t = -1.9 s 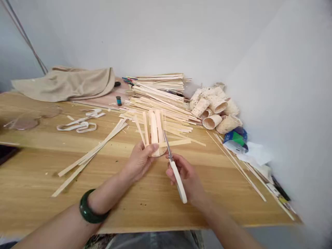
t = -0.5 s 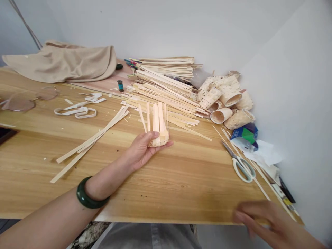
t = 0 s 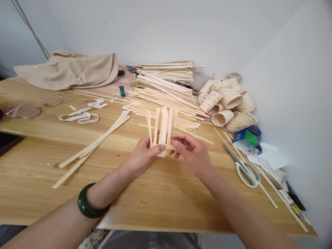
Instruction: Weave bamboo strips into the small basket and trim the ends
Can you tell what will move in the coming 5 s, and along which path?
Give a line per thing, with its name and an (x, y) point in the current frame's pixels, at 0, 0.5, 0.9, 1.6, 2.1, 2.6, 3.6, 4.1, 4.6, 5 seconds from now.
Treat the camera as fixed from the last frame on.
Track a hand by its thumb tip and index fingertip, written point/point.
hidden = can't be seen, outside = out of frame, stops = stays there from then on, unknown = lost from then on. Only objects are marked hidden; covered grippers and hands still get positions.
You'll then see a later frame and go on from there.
small half-woven bamboo basket: (163, 136) (165, 137) (165, 138) (166, 139) (167, 142) (170, 144) (167, 143) (160, 137) stops
left hand: (168, 145)/(168, 137) (169, 143)/(173, 143) (171, 143)/(174, 143) (172, 143)/(175, 143) (172, 143)/(177, 145) (175, 145)/(179, 147) (176, 146)/(174, 144) (169, 143)/(164, 137) (170, 143)/(166, 138) (169, 141)/(169, 139)
right hand: (171, 142)/(168, 140) (174, 146)/(171, 143) (169, 152)/(172, 147) (170, 151)/(173, 150) (171, 148)/(175, 152) (175, 155)/(176, 154) (172, 150)/(174, 152) (176, 147)/(171, 145) (172, 146)/(171, 146) (170, 147)/(171, 150)

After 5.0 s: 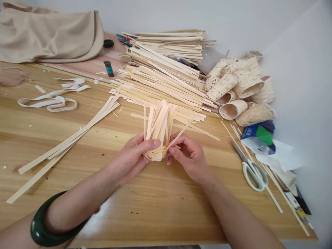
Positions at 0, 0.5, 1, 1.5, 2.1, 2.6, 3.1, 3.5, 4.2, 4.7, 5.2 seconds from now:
small half-woven bamboo basket: (158, 136) (158, 134) (156, 133) (166, 128) (168, 129) (166, 132) (162, 133) (158, 134) (156, 133) (158, 135) (157, 136)
left hand: (167, 142)/(168, 138) (166, 150)/(166, 133) (164, 141)/(165, 134) (162, 136)/(164, 126) (158, 142)/(163, 136) (157, 143)/(162, 141) (163, 136)/(166, 131) (169, 136)/(169, 138) (166, 138)/(164, 136) (166, 135)/(165, 144) (166, 138)/(167, 136)
right hand: (169, 149)/(170, 151) (167, 148)/(168, 149) (170, 143)/(171, 142) (169, 142)/(168, 130) (170, 140)/(170, 129) (166, 142)/(167, 132) (166, 145)/(168, 132) (167, 151)/(169, 137) (159, 157)/(161, 141) (158, 158)/(159, 139) (158, 157)/(159, 144)

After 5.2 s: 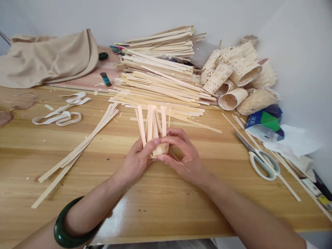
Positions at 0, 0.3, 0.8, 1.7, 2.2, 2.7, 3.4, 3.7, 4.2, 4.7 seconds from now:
small half-woven bamboo basket: (155, 136) (154, 133) (148, 135) (151, 140) (154, 133) (153, 133) (151, 131) (150, 133) (145, 128) (155, 132)
left hand: (162, 136)/(166, 134) (156, 130)/(163, 131) (161, 135)/(162, 136) (164, 137)/(165, 140) (157, 131)/(163, 134) (164, 140)/(167, 134) (154, 131)/(161, 131) (159, 135)/(163, 133) (150, 129)/(156, 129) (155, 130)/(163, 132)
right hand: (158, 156)/(157, 142) (161, 153)/(164, 129) (157, 158)/(155, 141) (157, 160)/(158, 144) (160, 155)/(162, 137) (158, 157)/(164, 139) (161, 153)/(159, 137) (160, 155)/(157, 142) (163, 150)/(164, 128) (163, 153)/(156, 137)

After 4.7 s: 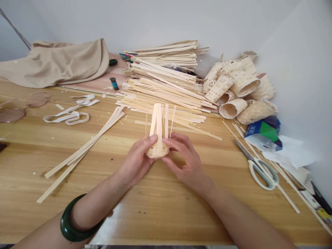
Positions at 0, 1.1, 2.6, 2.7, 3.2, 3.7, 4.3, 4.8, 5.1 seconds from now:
left hand: (160, 134)/(167, 136) (160, 134)/(162, 129) (157, 134)/(165, 133) (157, 133)/(164, 134) (163, 134)/(167, 140) (159, 135)/(162, 134) (163, 148)/(162, 139) (164, 149)/(165, 144) (160, 141)/(164, 137)
right hand: (166, 156)/(161, 140) (165, 154)/(169, 136) (165, 155)/(168, 141) (165, 156)/(167, 142) (163, 157)/(162, 145) (167, 155)/(165, 146) (169, 154)/(164, 152) (168, 154)/(165, 157) (172, 151)/(166, 148)

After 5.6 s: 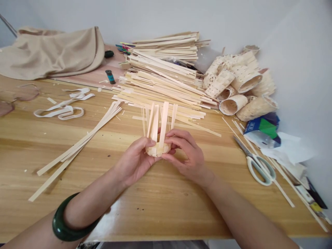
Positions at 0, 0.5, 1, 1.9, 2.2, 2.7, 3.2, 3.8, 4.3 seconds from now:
small half-woven bamboo basket: (159, 134) (156, 126) (154, 135) (155, 131) (153, 132) (156, 135) (157, 135) (159, 131) (156, 132)
left hand: (159, 143)/(165, 136) (157, 129)/(163, 128) (159, 129)/(166, 134) (156, 127)/(164, 128) (158, 128)/(164, 131) (162, 131)/(167, 135) (160, 131)/(166, 137) (161, 130)/(167, 132) (165, 134)/(166, 133)
right hand: (162, 155)/(161, 144) (169, 149)/(171, 133) (161, 154)/(161, 138) (166, 151)/(166, 132) (161, 157)/(162, 136) (164, 154)/(164, 141) (158, 157)/(162, 138) (162, 152)/(165, 131) (163, 152)/(159, 138)

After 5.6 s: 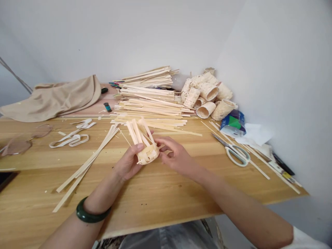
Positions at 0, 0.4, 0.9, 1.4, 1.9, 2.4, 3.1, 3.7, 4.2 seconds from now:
small half-woven bamboo basket: (145, 145) (143, 140) (143, 141) (143, 142) (146, 146) (150, 147) (139, 141) (141, 140) (142, 138)
white-handled scissors: (233, 151) (233, 151) (230, 147) (205, 152) (180, 151) (170, 153) (177, 155) (160, 156) (187, 143)
left hand: (148, 142)/(153, 135) (142, 135)/(145, 131) (137, 134)/(151, 134) (136, 133)/(154, 132) (141, 134)/(158, 134) (145, 137)/(159, 139) (140, 131)/(143, 133) (143, 132)/(147, 135) (138, 133)/(144, 130)
right hand: (160, 153)/(151, 142) (218, 147)/(212, 146) (232, 149)/(229, 144) (202, 157)/(200, 141) (184, 155)/(178, 143) (176, 158)/(167, 147) (181, 158)/(176, 148) (164, 159)/(160, 148) (190, 147)/(187, 139)

